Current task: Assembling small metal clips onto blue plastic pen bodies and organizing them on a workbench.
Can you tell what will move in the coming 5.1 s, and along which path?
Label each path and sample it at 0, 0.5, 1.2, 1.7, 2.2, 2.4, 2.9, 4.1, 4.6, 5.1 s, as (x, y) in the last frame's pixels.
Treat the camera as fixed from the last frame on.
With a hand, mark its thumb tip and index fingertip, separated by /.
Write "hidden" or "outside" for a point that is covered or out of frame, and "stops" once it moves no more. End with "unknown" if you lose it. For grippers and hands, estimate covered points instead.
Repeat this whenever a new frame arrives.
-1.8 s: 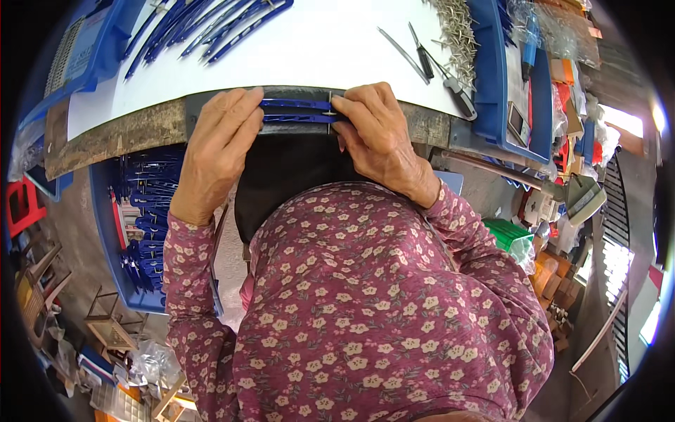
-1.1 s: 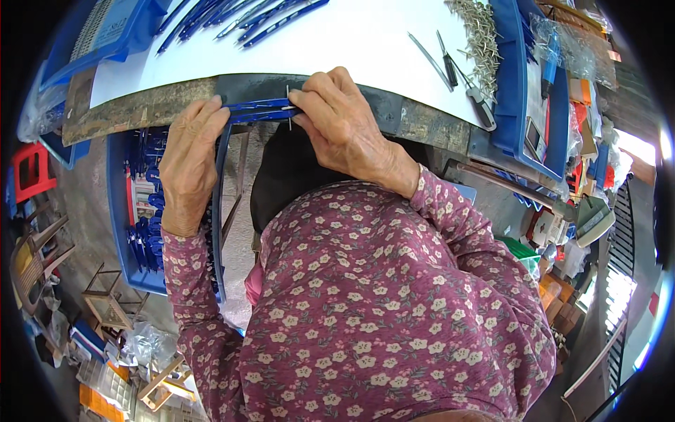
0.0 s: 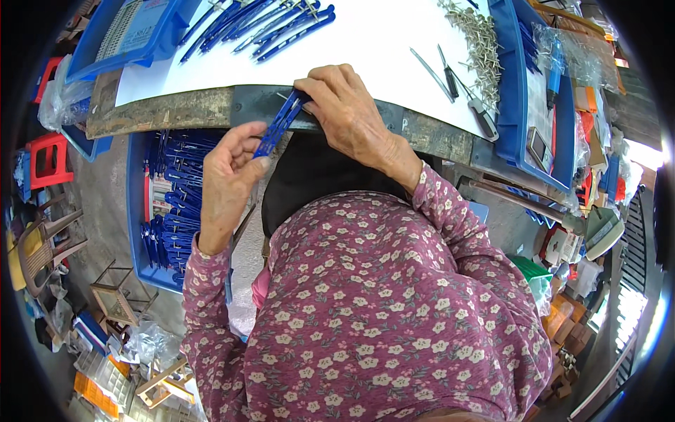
blue two-legged drawing compass: (280, 124) (325, 108) (386, 70) (382, 55) (383, 56) (383, 57) (374, 52) (322, 14) outside outside
left hand: (267, 160)/(265, 132) (339, 145)/(338, 130) (397, 104)/(397, 90) (392, 91)/(391, 75) (390, 84)/(389, 76) (391, 85)/(389, 76) (383, 81)/(382, 72) (312, 24)/(306, 11) (320, 73)/(325, 56) (319, 75)/(323, 61)
right hand: (313, 104)/(301, 84) (342, 88)/(336, 75) (401, 51)/(387, 47) (404, 34)/(385, 35) (391, 20)/(381, 45) (383, 26)/(379, 40) (374, 48)/(371, 33) (355, 12)/outside outside outside

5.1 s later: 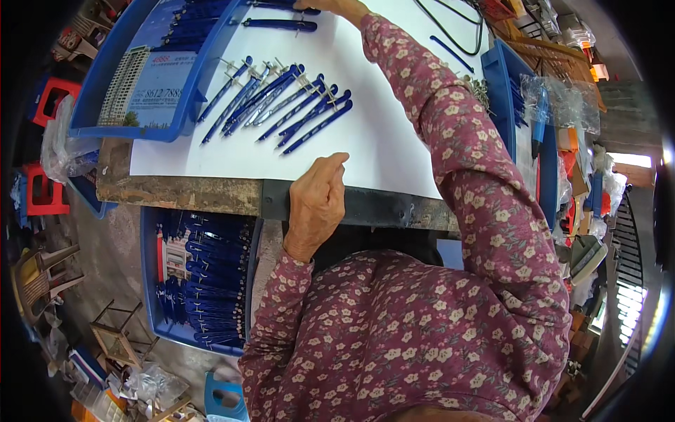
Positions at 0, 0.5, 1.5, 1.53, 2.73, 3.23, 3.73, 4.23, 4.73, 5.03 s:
blue compass leg with metal adjusting screw: (317, 128) (317, 128) (337, 115) (337, 114) (420, 195) (404, 204) (396, 207) (395, 207) (391, 208) (389, 210)
blue slotted compass leg: hidden hidden hidden hidden (500, 114) (551, 140) (432, 195) (421, 193) (416, 193) (414, 194)
left hand: (340, 171)/(344, 157) (335, 168)/(340, 158) (323, 123)/(340, 93) (326, 125)/(338, 94) (426, 191)/(427, 171) (404, 174)/(414, 165) (405, 178)/(408, 175) (409, 181)/(414, 171) (402, 178)/(407, 171) (396, 179)/(405, 170)
right hand: outside (342, 104)/(340, 103) (496, 145)/(487, 137) (503, 138)/(495, 132) (504, 119)/(505, 112) (552, 131)/(553, 128) (442, 177)/(422, 165) (429, 174)/(406, 166) (421, 178)/(402, 164) (418, 180)/(403, 166)

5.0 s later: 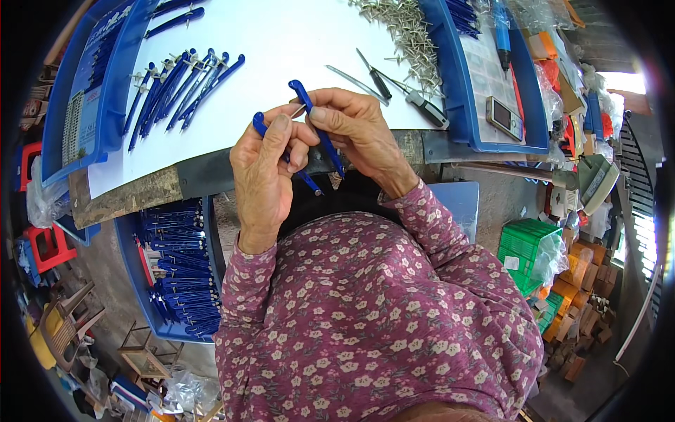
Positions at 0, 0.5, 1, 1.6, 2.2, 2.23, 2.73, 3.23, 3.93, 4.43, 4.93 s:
blue compass leg with metal adjusting screw: (286, 154) (283, 158) (292, 148) (285, 140) (282, 143) (281, 143) (290, 147) (284, 131) (293, 83) (285, 77) (283, 77)
blue slotted compass leg: (321, 129) (317, 129) (334, 122) (340, 124) (325, 129) (326, 129) (336, 141) (348, 144) (309, 51) (299, 46) (311, 61)
left hand: (279, 117)/(299, 105) (277, 120)/(299, 109) (304, 114)/(319, 110) (325, 113)/(322, 106) (308, 106)/(313, 103) (308, 107)/(313, 103) (314, 108)/(319, 107) (321, 102)/(321, 106) (325, 77)/(316, 84) (313, 70)/(305, 72) (309, 74)/(303, 41)
right hand: (316, 111)/(300, 103) (314, 115)/(304, 108) (334, 104)/(329, 99) (340, 108)/(331, 98) (335, 113)/(324, 90) (335, 112)/(325, 88) (345, 115)/(329, 93) (355, 103)/(334, 87) (319, 51)/(333, 81) (308, 46)/(310, 69) (308, 58)/(294, 42)

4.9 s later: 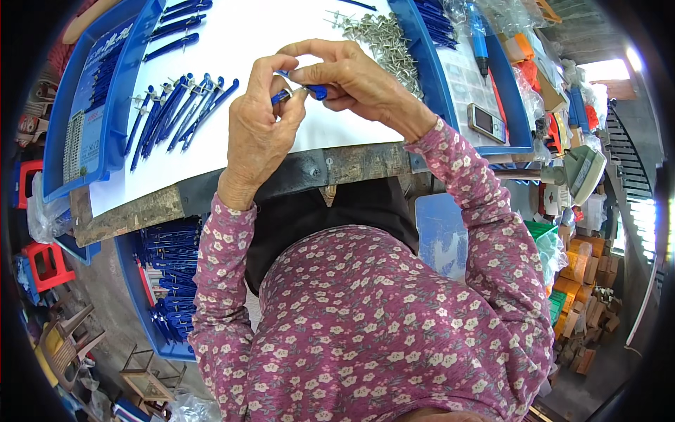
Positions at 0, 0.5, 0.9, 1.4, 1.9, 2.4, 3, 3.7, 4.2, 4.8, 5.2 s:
blue compass leg with metal adjusting screw: (276, 99) (266, 101) (257, 101) (250, 117) (257, 123) (257, 112) (256, 81) (220, 83) (223, 78) (235, 86) (240, 93)
blue slotted compass leg: (301, 83) (315, 93) (308, 74) (290, 96) (298, 113) (314, 61) (299, 75) (271, 72) (268, 59) (249, 21) (280, 73)
left hand: (300, 95)/(293, 65) (306, 90)/(299, 76) (299, 88)/(296, 80) (272, 80)/(276, 74) (276, 81)/(281, 82) (288, 84)/(290, 91) (289, 75)/(282, 77) (251, 55)/(251, 56) (255, 51)/(254, 52) (266, 58)/(267, 58) (256, 63)/(257, 59)
right hand: (298, 80)/(285, 66) (295, 78)/(274, 56) (305, 54)/(281, 68) (297, 83)/(286, 55) (307, 93)/(290, 68) (303, 81)/(299, 77) (286, 60)/(300, 83) (279, 39)/(290, 89) (279, 25)/(260, 58) (302, 23)/(264, 32) (276, 86)/(284, 94)

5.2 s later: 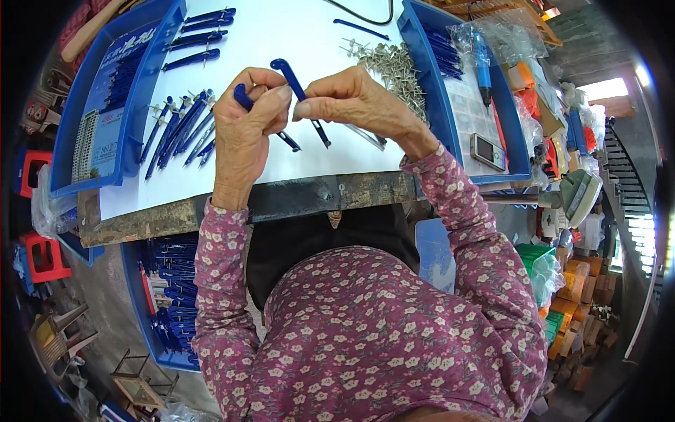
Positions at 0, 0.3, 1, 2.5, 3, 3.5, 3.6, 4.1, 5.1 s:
blue compass leg with metal adjusting screw: (266, 118) (283, 135) (297, 152) (285, 126) (286, 127) (294, 147) (296, 147) (296, 153) (275, 163)
blue slotted compass leg: (304, 102) (307, 124) (311, 142) (333, 79) (335, 128) (315, 137) (315, 138) (322, 140) (302, 180)
left hand: (283, 90)/(283, 86) (272, 106)/(277, 98) (278, 121)/(281, 117) (309, 98)/(318, 93) (301, 98)/(314, 90) (274, 113)/(287, 104) (274, 114)/(287, 105) (278, 118)/(295, 103) (285, 201)/(277, 189)
right hand: (301, 115)/(305, 122) (294, 131)/(310, 142) (302, 150)/(321, 159) (384, 72)/(327, 85) (349, 101)/(320, 99) (302, 142)/(306, 156) (301, 143)/(305, 157) (311, 142)/(318, 156) (314, 173)/(309, 165)

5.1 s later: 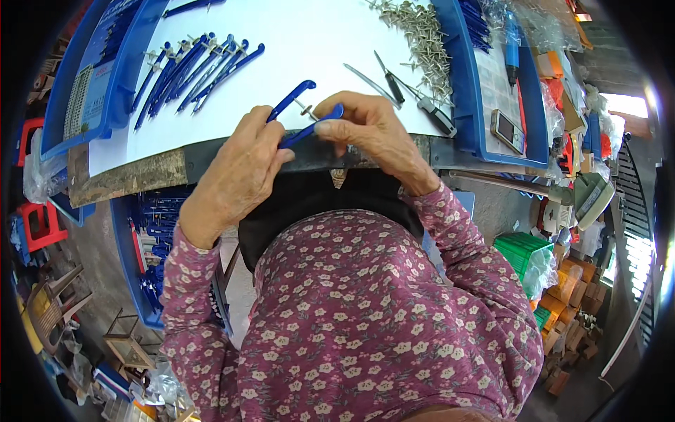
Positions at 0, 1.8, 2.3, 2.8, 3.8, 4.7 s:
blue compass leg with metal adjusting screw: (277, 110) (257, 141) (253, 147) (163, 173) (268, 142) (269, 143)
blue slotted compass leg: (306, 131) (267, 166) (263, 169) (172, 190) (274, 162) (275, 162)
left hand: (285, 154)/(277, 140) (226, 167)/(230, 157) (221, 171)/(221, 160) (148, 202)/(148, 193) (241, 159)/(237, 157) (234, 168)/(235, 163)
right hand: (320, 123)/(316, 116) (301, 175)/(289, 126) (300, 173)/(288, 130) (209, 186)/(195, 157) (316, 166)/(302, 128) (317, 165)/(301, 134)

